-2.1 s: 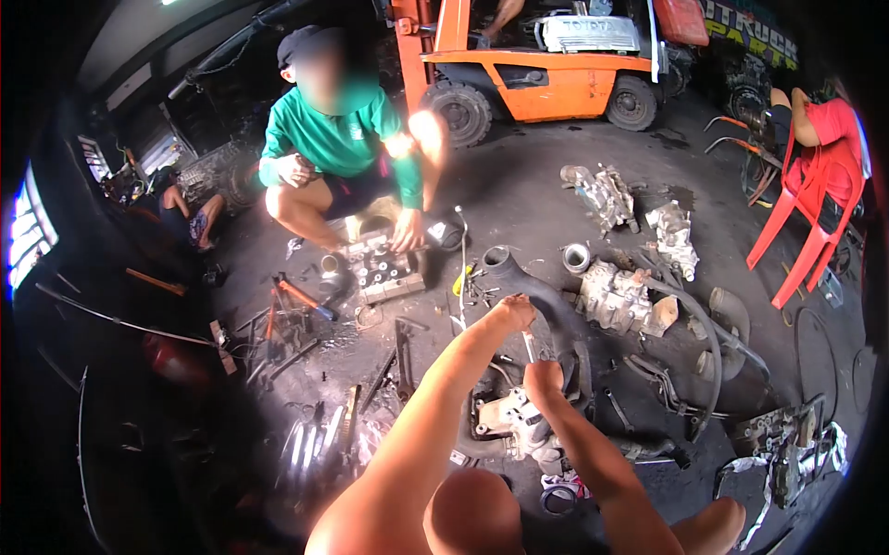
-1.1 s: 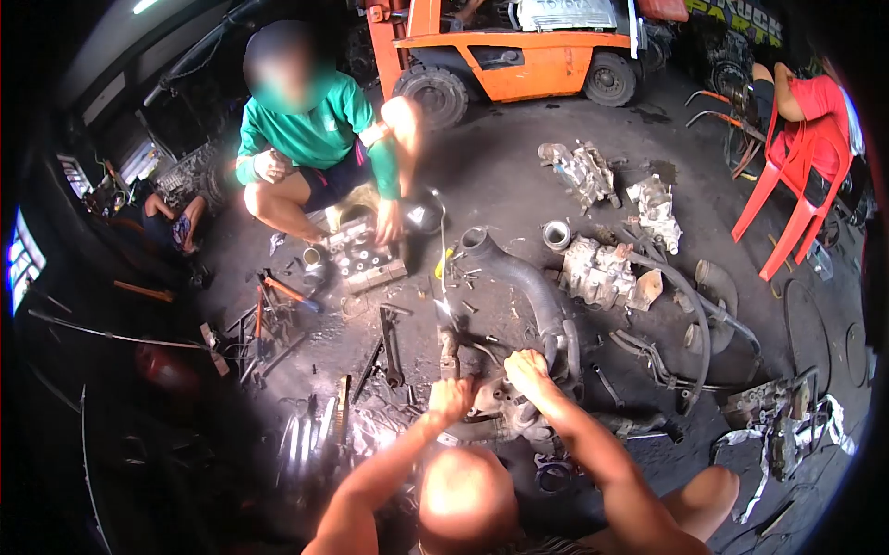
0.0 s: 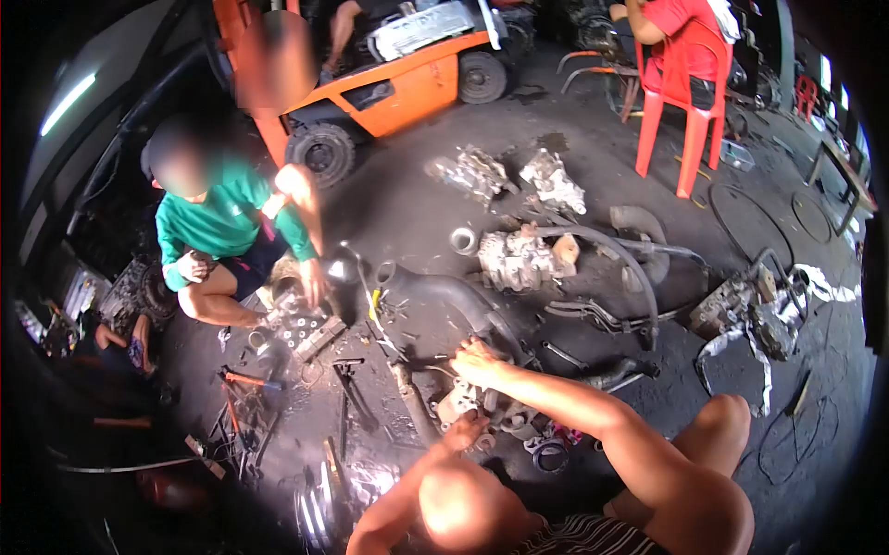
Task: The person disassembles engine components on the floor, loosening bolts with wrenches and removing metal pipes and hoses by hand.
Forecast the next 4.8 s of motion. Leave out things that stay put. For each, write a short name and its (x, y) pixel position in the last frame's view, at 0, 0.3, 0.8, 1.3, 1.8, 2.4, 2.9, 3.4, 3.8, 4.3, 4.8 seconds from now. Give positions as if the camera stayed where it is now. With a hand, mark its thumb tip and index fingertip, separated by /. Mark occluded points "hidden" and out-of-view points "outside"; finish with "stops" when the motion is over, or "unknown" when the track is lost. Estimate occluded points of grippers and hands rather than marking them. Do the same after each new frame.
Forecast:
large silver combination wrench: (490, 397) (479, 399) (498, 329) (627, 365) (623, 375) (619, 378) (605, 375) (615, 382) (594, 359) (430, 335) (434, 357)
left hand: (489, 412)/(493, 414) (482, 415)/(478, 408) (454, 359)/(449, 347) (475, 366)/(470, 361) (477, 365)/(463, 361) (480, 365)/(467, 364) (477, 360)/(467, 360) (476, 366)/(465, 361) (478, 364)/(463, 362) (445, 366)/(444, 351) (421, 355)/(413, 352)
right hand: (460, 371)/(464, 366) (469, 373)/(470, 369) (516, 340)/(526, 330) (637, 373)/(645, 367) (635, 382)/(640, 377) (625, 386)/(632, 384) (617, 384)/(625, 386) (624, 391)/(630, 390) (610, 374)/(611, 379) (453, 351)/(450, 351) (562, 361)/(564, 356)

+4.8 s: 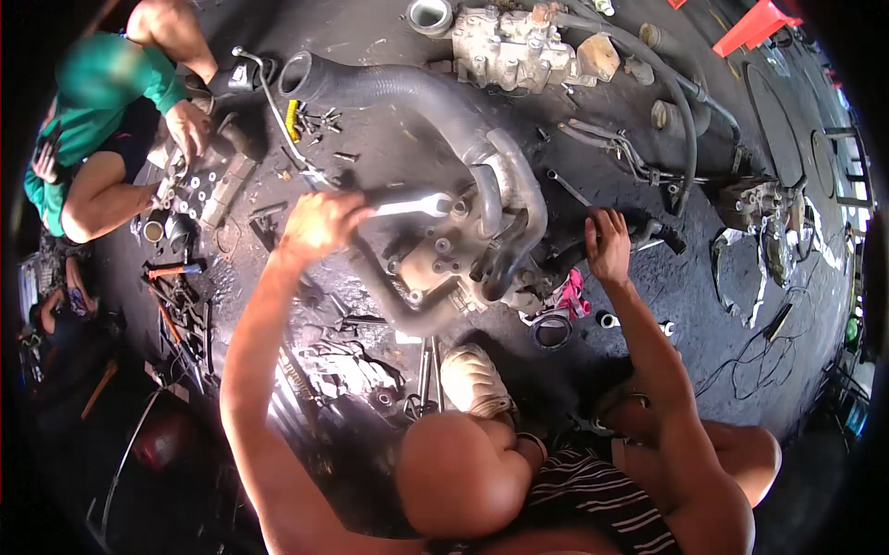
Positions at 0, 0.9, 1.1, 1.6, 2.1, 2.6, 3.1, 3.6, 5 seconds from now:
large silver combination wrench: (393, 208) (426, 180) (418, 192) (436, 254) (468, 263) (469, 285) (464, 280) (397, 260) (475, 265)
left hand: (371, 208)/(356, 203) (420, 168)/(400, 155) (416, 182)/(398, 173) (447, 285)/(440, 279) (478, 275)/(481, 277) (455, 286)/(459, 291) (464, 301)/(466, 300) (383, 273)/(365, 267) (497, 282)/(494, 284)

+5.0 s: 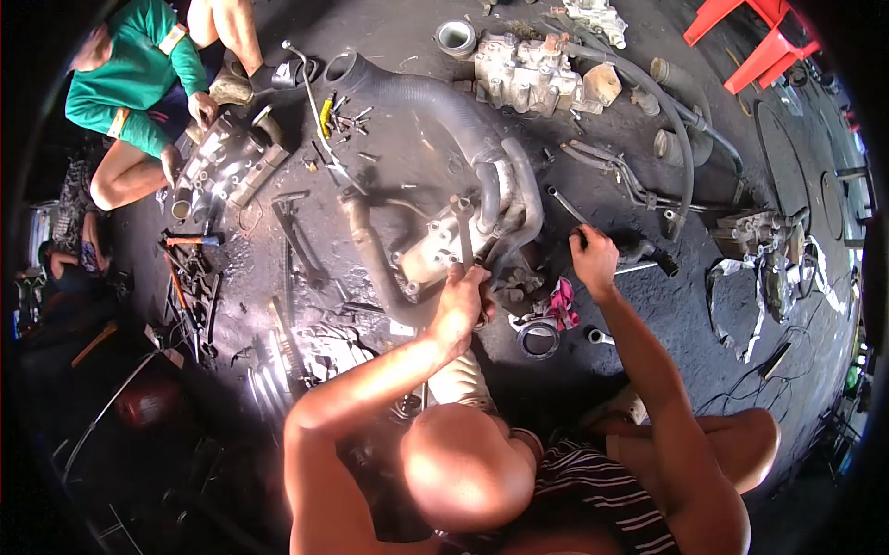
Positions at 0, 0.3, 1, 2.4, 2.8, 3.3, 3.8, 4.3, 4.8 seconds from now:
large silver combination wrench: (465, 253) (455, 262) (459, 256) (406, 225) (446, 254) (475, 249) (470, 258) (481, 245) (483, 246)
left hand: (483, 269)/(482, 272) (468, 282)/(466, 283) (470, 284)/(471, 293) (381, 229)/(372, 237) (457, 289)/(453, 286) (490, 260)/(505, 266) (468, 276)/(429, 225) (497, 283)/(454, 222) (495, 283)/(461, 226)
right hand: (575, 230)/(579, 229) (576, 230)/(579, 230) (574, 228)/(578, 228) (574, 229)/(577, 229) (572, 228)/(576, 229) (528, 261)/(525, 240) (476, 289)/(484, 257) (508, 278)/(501, 270) (504, 271)/(517, 267)

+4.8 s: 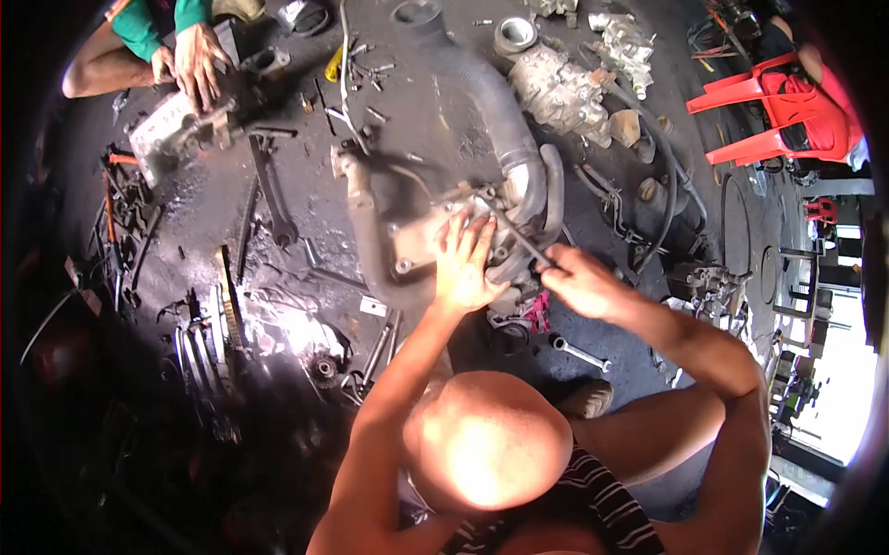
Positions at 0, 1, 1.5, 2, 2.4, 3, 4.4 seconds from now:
large silver combination wrench: (524, 241) (620, 266) (612, 260) (613, 259) (617, 259) (436, 159) (483, 236)
left hand: (507, 278)/(495, 216) (486, 203)/(479, 187) (486, 205)/(475, 189) (486, 202)/(472, 189) (489, 205)/(481, 190) (432, 174)/(425, 192) (498, 258)/(478, 233)
right hand: (545, 270)/(550, 269) (616, 287)/(616, 288) (601, 284)/(603, 282) (601, 285)/(604, 280) (604, 283)/(607, 280) (494, 267)/(504, 258) (547, 212)/(542, 209)

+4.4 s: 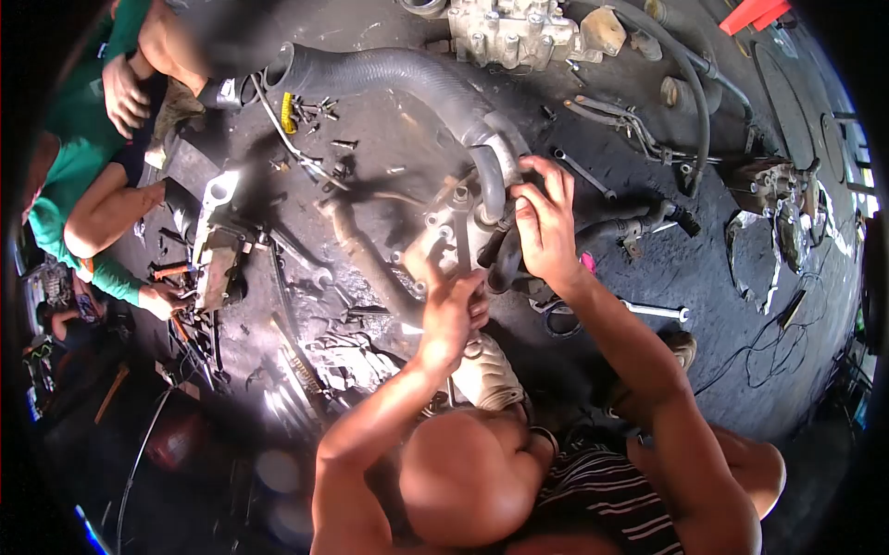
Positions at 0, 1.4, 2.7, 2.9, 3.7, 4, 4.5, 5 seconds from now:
large silver combination wrench: (461, 250) (417, 202) (411, 289) (408, 292) (409, 291) (405, 286) hidden hidden
small threaded metal sensor fitting: (460, 194) (459, 192) (437, 179) (530, 178) (725, 296) (725, 293) (724, 289) hidden
left hand: (481, 272)/(459, 244) (426, 208)/(407, 200) (415, 296)/(410, 292) (413, 297)/(414, 302) (419, 304)/(418, 295) (423, 300)/(410, 288) (419, 294)/(410, 292) (364, 224)/(358, 229)
right hand: (518, 198)/(517, 192) (524, 200)/(518, 194) (450, 186)/(426, 164) (549, 195)/(523, 173) (727, 309)/(720, 295) (719, 304)/(723, 296) (720, 295)/(723, 286) (705, 281)/(711, 257)

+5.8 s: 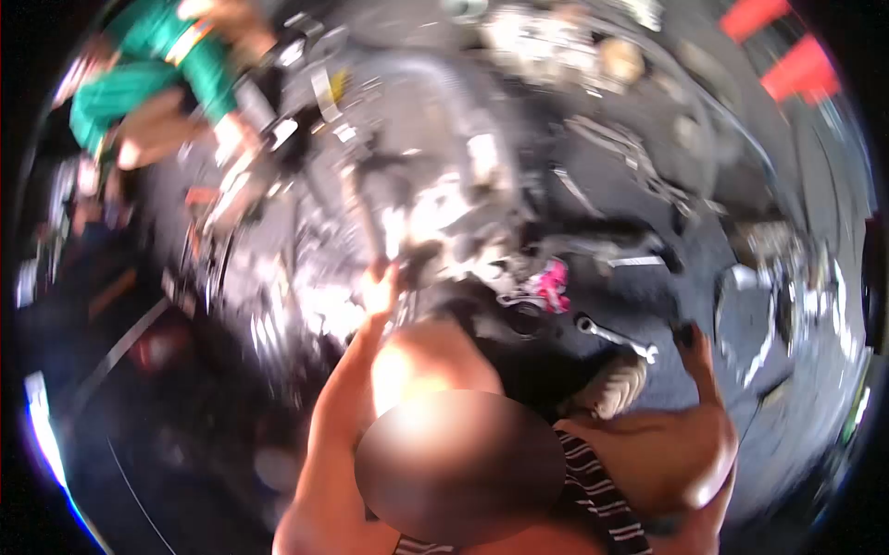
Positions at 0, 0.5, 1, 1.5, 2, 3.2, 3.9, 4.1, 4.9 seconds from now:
large silver combination wrench: hidden (379, 258) (379, 257) (382, 275) (301, 338) (321, 239) hidden hidden hidden
small threaded metal sensor fitting: hidden (556, 247) (420, 276) (397, 282) hidden hidden hidden hidden hidden
left hand: (395, 257)/(397, 264) (392, 266)/(380, 270) (385, 266)/(385, 266) (395, 288)/(400, 282) (304, 320)/(315, 334) (335, 238)/(342, 243) (378, 215)/(345, 222) (379, 216)/(347, 223) (537, 387)/(510, 339)
right hand: (675, 330)/(686, 325) (562, 259)/(561, 239) (426, 284)/(418, 265) (411, 287)/(394, 272) (442, 254)/(416, 217) (453, 205)/(454, 188) (471, 183)/(438, 172) (541, 162)/(505, 126) (608, 347)/(616, 322)

